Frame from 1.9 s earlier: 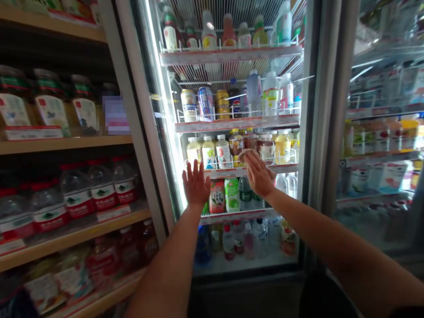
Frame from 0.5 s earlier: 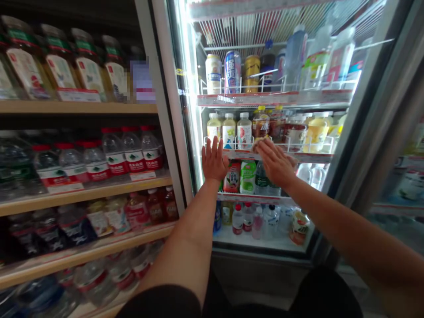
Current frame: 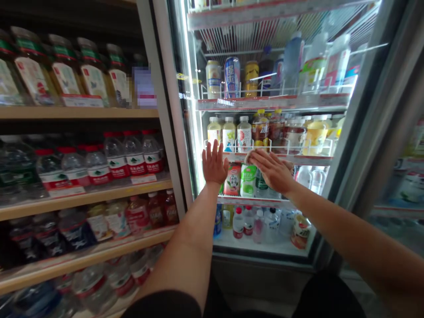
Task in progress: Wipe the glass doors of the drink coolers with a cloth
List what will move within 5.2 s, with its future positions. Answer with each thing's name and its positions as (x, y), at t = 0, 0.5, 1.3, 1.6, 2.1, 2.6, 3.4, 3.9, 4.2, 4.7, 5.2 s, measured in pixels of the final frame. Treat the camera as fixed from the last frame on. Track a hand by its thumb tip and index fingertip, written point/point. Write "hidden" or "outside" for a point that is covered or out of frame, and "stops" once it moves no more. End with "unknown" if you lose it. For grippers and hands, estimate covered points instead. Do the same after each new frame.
small beige cloth: (264, 163) (267, 157) (257, 154) (242, 156) (255, 165) (257, 170) (251, 189) (245, 170) (252, 182) (244, 164) (250, 177)
left hand: (225, 159)/(221, 143) (226, 159)/(221, 143) (226, 158)/(222, 143) (227, 156)/(222, 143) (247, 167)/(250, 153) (260, 175)/(256, 161) (254, 194)/(262, 181) (254, 173)/(259, 161) (259, 187)/(266, 174) (249, 170)/(253, 158) (258, 179)/(264, 165)
right hand: (264, 165)/(251, 153) (264, 166)/(253, 152) (249, 161)/(242, 142) (242, 165)/(235, 145) (281, 155)/(284, 137) (277, 161)/(285, 142) (275, 165)/(284, 147) (276, 166)/(284, 148) stops

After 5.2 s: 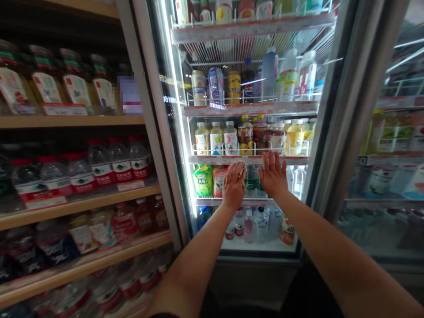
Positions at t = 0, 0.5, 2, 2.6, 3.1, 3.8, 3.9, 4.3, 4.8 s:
small beige cloth: (235, 179) (234, 183) (238, 184) (237, 180) (246, 179) (247, 169) (250, 165) (254, 161) (261, 164)
left hand: (242, 181)/(246, 167) (240, 187)/(248, 175) (213, 183)/(213, 171) (213, 184)/(213, 172) unknown
right hand: (258, 169)/(264, 153) (258, 170)/(264, 154) (237, 189)/(229, 180) (235, 190)/(227, 177) (249, 187)/(236, 181) (248, 176)/(235, 165) (250, 174)/(238, 161) (253, 171)/(242, 158) (263, 168)/(254, 157)

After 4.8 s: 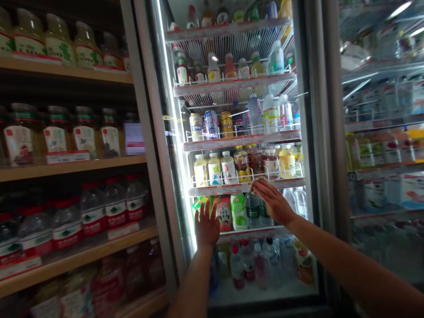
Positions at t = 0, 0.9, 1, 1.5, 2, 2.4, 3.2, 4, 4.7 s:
small beige cloth: (264, 191) (285, 186) (284, 186) (274, 187) (249, 185) (234, 179) (236, 180) (247, 197) (250, 202)
left hand: (215, 217)/(215, 204) (214, 216)/(215, 204) (214, 216)/(215, 205) (214, 217)/(215, 205) (208, 191)/(207, 178) (206, 192)/(205, 178) (206, 193)/(205, 179) (212, 210)/(211, 197) (213, 211)/(212, 197)
right hand: (267, 195)/(257, 185) (287, 191)/(283, 177) (285, 192)/(280, 179) (276, 194)/(270, 182) (252, 190)/(243, 180) (235, 188)/(226, 177) (240, 187)/(230, 179) (247, 206)/(237, 195) (249, 211)/(234, 204)

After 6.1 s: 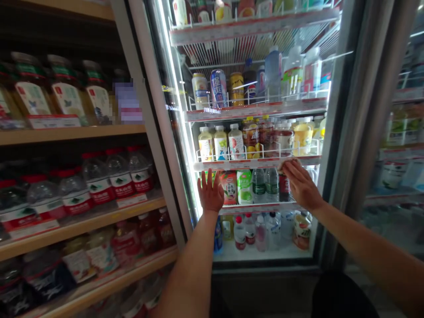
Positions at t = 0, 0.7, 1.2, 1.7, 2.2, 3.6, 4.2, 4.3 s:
small beige cloth: (291, 171) (305, 175) (293, 176) (281, 178) (270, 178) (263, 182) (258, 182) (258, 182)
right hand: (290, 180)/(283, 168) (302, 184)/(300, 171) (291, 184)/(287, 171) (284, 187)/(272, 177) (272, 186)/(260, 175) (264, 191)/(248, 180) (257, 192)/(241, 181) (257, 191)/(240, 180)

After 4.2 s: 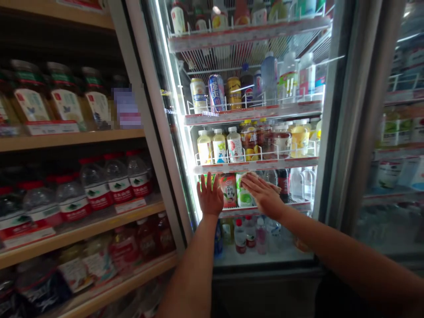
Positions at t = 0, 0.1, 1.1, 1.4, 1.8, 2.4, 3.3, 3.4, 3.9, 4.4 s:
small beige cloth: (257, 185) (257, 184) (246, 184) (259, 173) (273, 165) (265, 175) (252, 192) (252, 191) (258, 157) (243, 192)
right hand: (257, 194)/(240, 183) (256, 193)/(239, 183) (242, 195)/(227, 187) (256, 180)/(241, 172) (271, 171)/(260, 159) (261, 183)/(251, 170) (246, 202)/(231, 194) (246, 200)/(231, 193) (255, 166)/(242, 153) (240, 204)/(225, 197)

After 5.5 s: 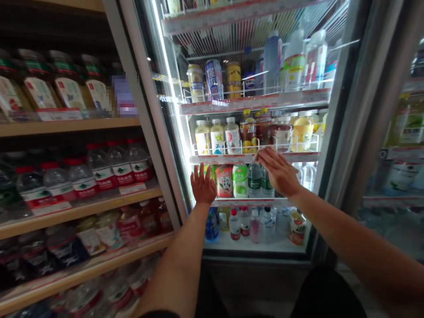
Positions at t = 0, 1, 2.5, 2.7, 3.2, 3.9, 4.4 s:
small beige cloth: (270, 161) (248, 182) (239, 187) (232, 173) (239, 181) (243, 193) (244, 186)
left hand: (211, 179)/(210, 167) (210, 179)/(209, 167) (242, 193)/(248, 177) (241, 179)/(242, 162) (243, 190)/(252, 174) (246, 202)/(256, 187) (247, 194)/(255, 178)
right hand: (270, 169)/(257, 157) (243, 191)/(228, 179) (272, 162)/(276, 143) (272, 162)/(276, 144) (272, 163)/(277, 145) (270, 167)/(277, 147) (269, 167)/(277, 148)

